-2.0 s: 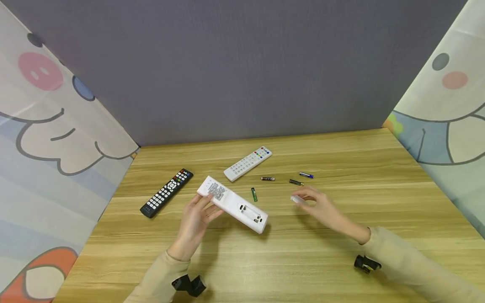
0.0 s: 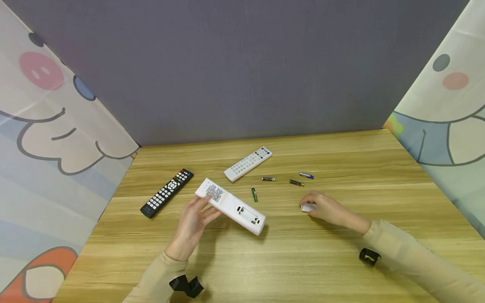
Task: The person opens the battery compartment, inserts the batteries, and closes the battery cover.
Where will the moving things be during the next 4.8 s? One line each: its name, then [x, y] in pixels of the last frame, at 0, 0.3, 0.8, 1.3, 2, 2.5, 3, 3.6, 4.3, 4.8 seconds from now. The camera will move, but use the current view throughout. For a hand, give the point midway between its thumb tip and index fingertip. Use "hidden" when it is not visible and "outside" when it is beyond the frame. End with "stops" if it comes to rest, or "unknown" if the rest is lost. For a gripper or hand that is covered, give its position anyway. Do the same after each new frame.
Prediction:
white remote with printed label: [230, 207] [229, 207] [226, 207] [221, 208] [220, 208] [220, 208] [220, 208] [220, 209] [221, 207] [223, 206]
left hand: [206, 197] [205, 198] [201, 198] stops
right hand: [306, 212] [304, 210] [287, 204] [268, 199] [255, 195] [251, 197] [253, 199] [254, 202] [256, 204] [256, 209]

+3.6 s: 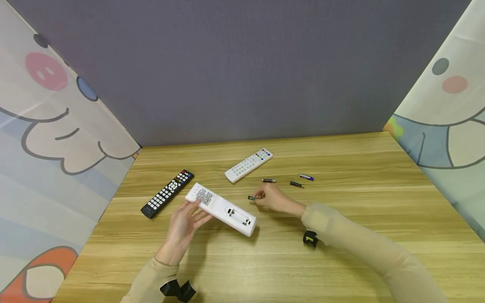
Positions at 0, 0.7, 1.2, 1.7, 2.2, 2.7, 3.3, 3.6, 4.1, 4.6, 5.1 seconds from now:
green battery: [253, 199] [255, 199] [256, 204] [255, 209] [253, 212] [250, 211] stops
right hand: [254, 203] [256, 205] [257, 210] [252, 215] [250, 217] [248, 218] [253, 214] stops

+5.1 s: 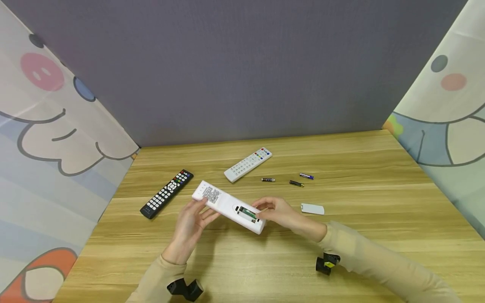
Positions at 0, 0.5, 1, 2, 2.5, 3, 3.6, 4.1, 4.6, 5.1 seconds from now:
black battery: [268, 179] [268, 179] [268, 179] [266, 180] [266, 179] [266, 180] [266, 182] [265, 182] [263, 184] [260, 191]
right hand: [253, 216] [255, 212] [259, 200] [266, 181] [267, 180] [268, 181] [268, 185] [267, 185] [266, 187] [264, 190]

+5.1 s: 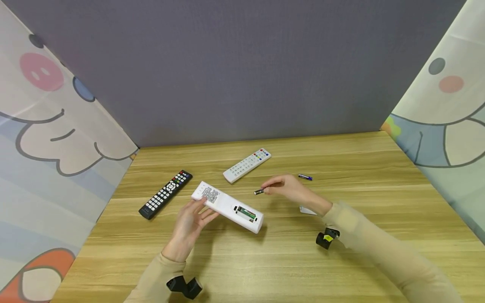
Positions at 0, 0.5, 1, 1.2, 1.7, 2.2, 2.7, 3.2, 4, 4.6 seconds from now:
green battery: [247, 212] [249, 212] [250, 211] [250, 212] [256, 215] [255, 215] [256, 217] hidden hidden [251, 215]
black battery: [259, 192] [257, 202] [254, 213] [253, 213] [252, 215] [251, 217] [252, 219] [252, 220] [253, 221] [248, 218]
right hand: [262, 191] [258, 196] [249, 206] [247, 207] [246, 211] [245, 225] [248, 230] [247, 232] [249, 233] [266, 222]

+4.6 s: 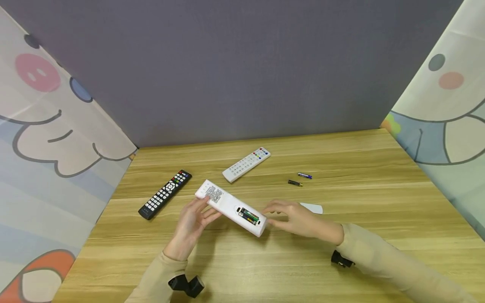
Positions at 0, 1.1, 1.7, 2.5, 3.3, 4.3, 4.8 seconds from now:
white battery cover: [312, 208] [312, 208] [309, 207] [305, 205] [297, 205] [285, 206] [271, 209]
right hand: [266, 221] [302, 212] [304, 211] [301, 209] [294, 207] [282, 203] [269, 207]

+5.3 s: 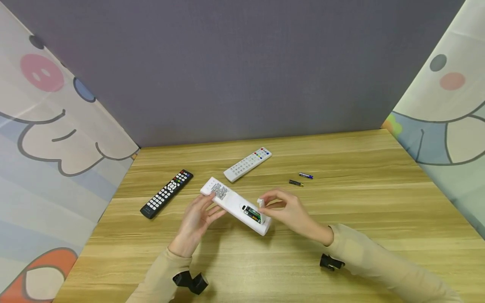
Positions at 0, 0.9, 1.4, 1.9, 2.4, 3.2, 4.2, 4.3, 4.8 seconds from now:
white battery cover: [262, 210] [260, 213] [257, 213] [257, 217] stops
right hand: [259, 209] [255, 214] [252, 217] [248, 220] [249, 224] stops

